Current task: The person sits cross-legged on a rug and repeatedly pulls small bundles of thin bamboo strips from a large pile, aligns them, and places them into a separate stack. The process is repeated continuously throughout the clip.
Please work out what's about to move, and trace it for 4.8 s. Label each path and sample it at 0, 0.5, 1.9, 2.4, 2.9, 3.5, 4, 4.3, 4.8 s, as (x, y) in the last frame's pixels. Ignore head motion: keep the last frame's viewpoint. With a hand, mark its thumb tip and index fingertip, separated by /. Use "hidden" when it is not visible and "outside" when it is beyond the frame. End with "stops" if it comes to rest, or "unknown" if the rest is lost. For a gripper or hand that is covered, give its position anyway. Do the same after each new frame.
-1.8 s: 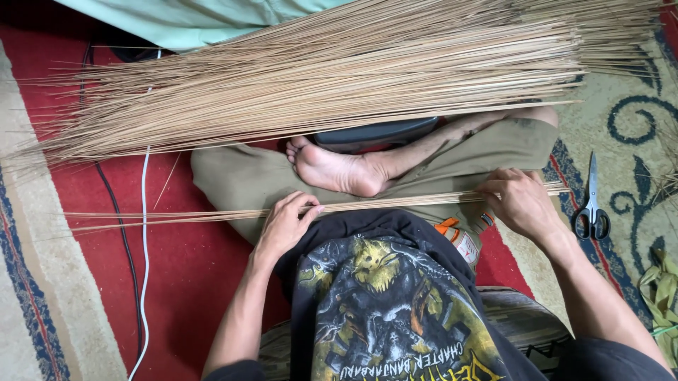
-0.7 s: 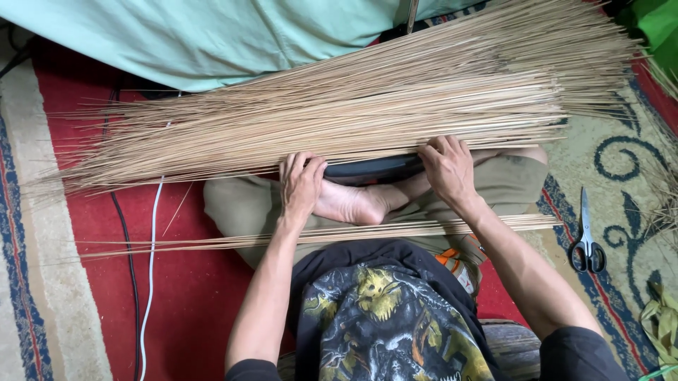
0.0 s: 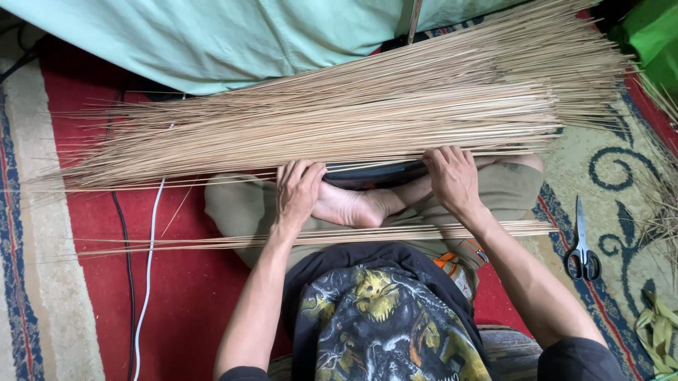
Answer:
thin bamboo strip: (323, 169) (329, 200) hidden hidden hidden hidden hidden hidden hidden
thin bamboo strip: hidden (324, 168) (324, 168) (330, 156) (327, 154) (325, 192) hidden hidden hidden
left hand: (325, 170)/(325, 166) (321, 204)/(323, 200) (307, 205)/(306, 200) (301, 162)/(302, 154) (302, 157)/(301, 153) (304, 196)/(303, 192) (303, 228)/(301, 226) stops
right hand: (423, 160)/(426, 158) (431, 194)/(433, 192) (426, 201)/(426, 194) (416, 150)/(417, 143) (416, 141)/(415, 140) (427, 182)/(428, 178) (421, 224)/(421, 218) stops

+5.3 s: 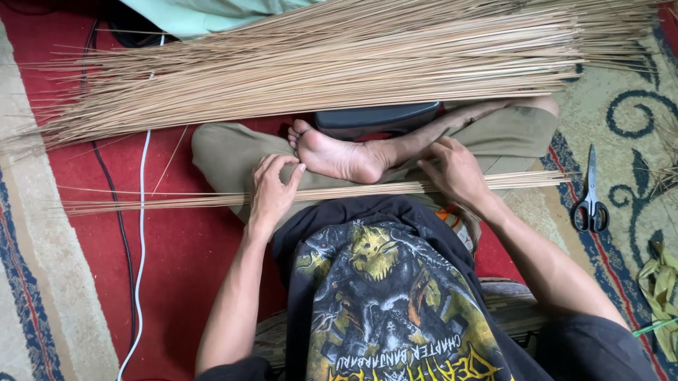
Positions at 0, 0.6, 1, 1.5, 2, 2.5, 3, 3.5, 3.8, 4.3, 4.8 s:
thin bamboo strip: hidden hidden hidden hidden (325, 113) (325, 121) (321, 163) hidden hidden hidden hidden
left hand: (303, 166)/(298, 164) (314, 127)/(310, 107) (319, 125)/(315, 105) (317, 126)/(316, 105) (315, 121)/(316, 113) (318, 122)/(313, 119) (300, 167)/(295, 165) (300, 201)/(299, 198) (300, 199)/(300, 199) (306, 170)/(306, 164) (325, 127)/(327, 114)
right hand: (422, 166)/(423, 159) (434, 109)/(428, 104) (434, 107)/(426, 101) (438, 107)/(426, 100) (433, 105)/(428, 107) (436, 114)/(438, 115) (443, 156)/(448, 158) (454, 186)/(452, 188) (458, 190)/(453, 192) (440, 158)/(440, 148) (418, 116)/(419, 111)

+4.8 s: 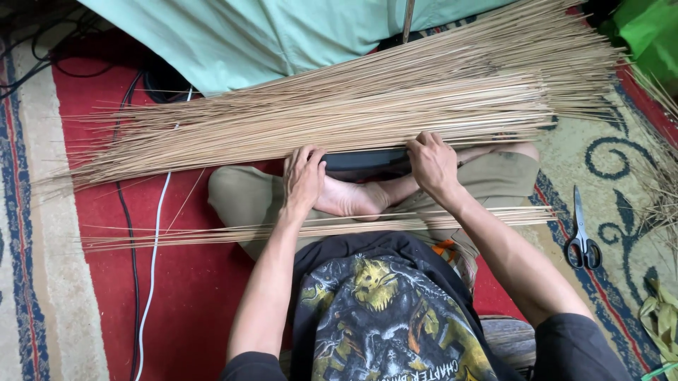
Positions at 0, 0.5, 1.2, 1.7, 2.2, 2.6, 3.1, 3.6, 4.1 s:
thin bamboo strip: hidden (326, 153) (323, 157) (324, 176) (325, 214) hidden hidden hidden hidden
left hand: (325, 163)/(327, 152) (319, 160)/(325, 154) (318, 159)/(319, 157) (316, 179)/(316, 177) (319, 216)/(321, 213) (319, 225)/(322, 222) (326, 236)/(324, 228) (327, 228)/(319, 219) (317, 181)/(314, 170)
right hand: (410, 153)/(410, 148) (410, 150)/(412, 148) (410, 152)/(414, 150) (412, 173)/(416, 172) (418, 208)/(422, 207) (420, 217)/(422, 214) (419, 229)/(417, 219) (413, 224)/(413, 211) (410, 168)/(411, 156)

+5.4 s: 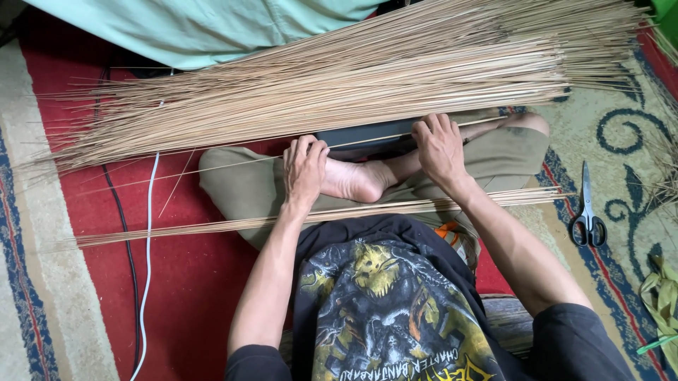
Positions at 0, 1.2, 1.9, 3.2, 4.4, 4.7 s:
thin bamboo strip: hidden hidden hidden (325, 131) (328, 174) (329, 191)
left hand: (328, 150)/(325, 147) (323, 211)/(323, 210) (330, 159)/(325, 140) (338, 153)/(333, 130) (332, 174)/(319, 193) (313, 190)/(321, 196)
right hand: (412, 135)/(416, 132) (463, 188)/(457, 190) (418, 147)/(413, 128) (403, 144)/(394, 122) (415, 175)/(414, 176) (414, 192)/(415, 191)

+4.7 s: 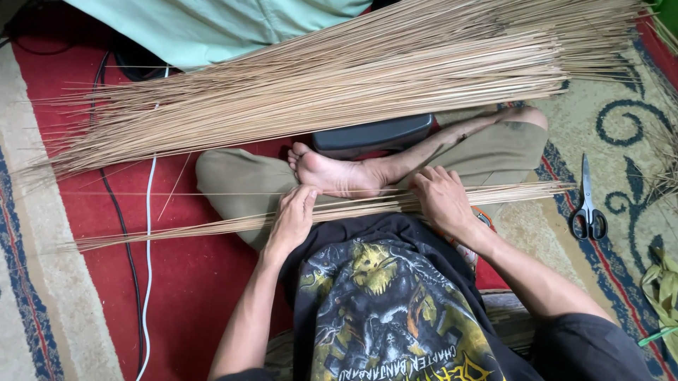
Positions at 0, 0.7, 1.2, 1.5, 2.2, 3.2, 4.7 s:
thin bamboo strip: hidden hidden hidden hidden (326, 126) (326, 133) (329, 202)
left hand: (312, 190)/(320, 196) (305, 209)/(301, 208) (318, 203)/(307, 192) (320, 179)/(313, 173) (340, 146)/(330, 125) (332, 143)/(329, 130) (315, 206)/(314, 207)
right hand: (413, 191)/(415, 190) (413, 198)/(412, 197) (415, 183)/(415, 179) (417, 152)/(419, 145) (410, 121)/(406, 114) (407, 119)/(407, 121) (413, 196)/(411, 194)

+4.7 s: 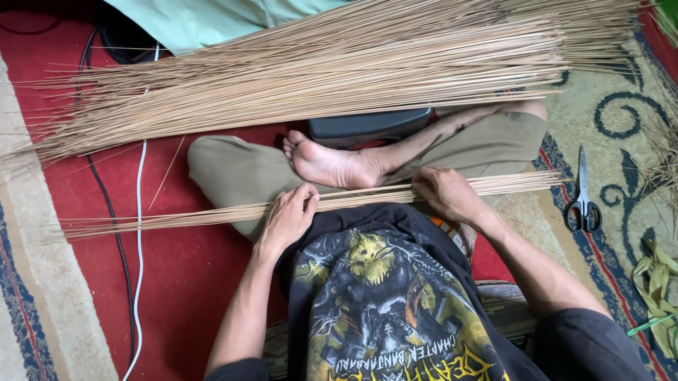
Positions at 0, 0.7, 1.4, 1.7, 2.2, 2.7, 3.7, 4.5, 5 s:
thin bamboo strip: hidden (322, 118) (321, 118) (323, 120) (319, 134) (316, 147) hidden hidden hidden
thin bamboo strip: hidden hidden hidden hidden hidden hidden hidden (316, 113) (312, 136)
left hand: (317, 197)/(315, 198) (337, 150)/(329, 123) (337, 143)/(329, 117) (335, 144)/(328, 119) (335, 136)/(329, 128) (334, 146)/(330, 143) (335, 192)/(331, 194) (340, 139)/(326, 110) (328, 135)/(324, 133)
right hand: (416, 189)/(414, 186) (403, 137)/(402, 117) (396, 127)/(391, 111) (400, 126)/(393, 113) (399, 124)/(401, 124) (405, 143)/(408, 142) (410, 186)/(412, 184) (390, 136)/(394, 105) (399, 124)/(400, 127)

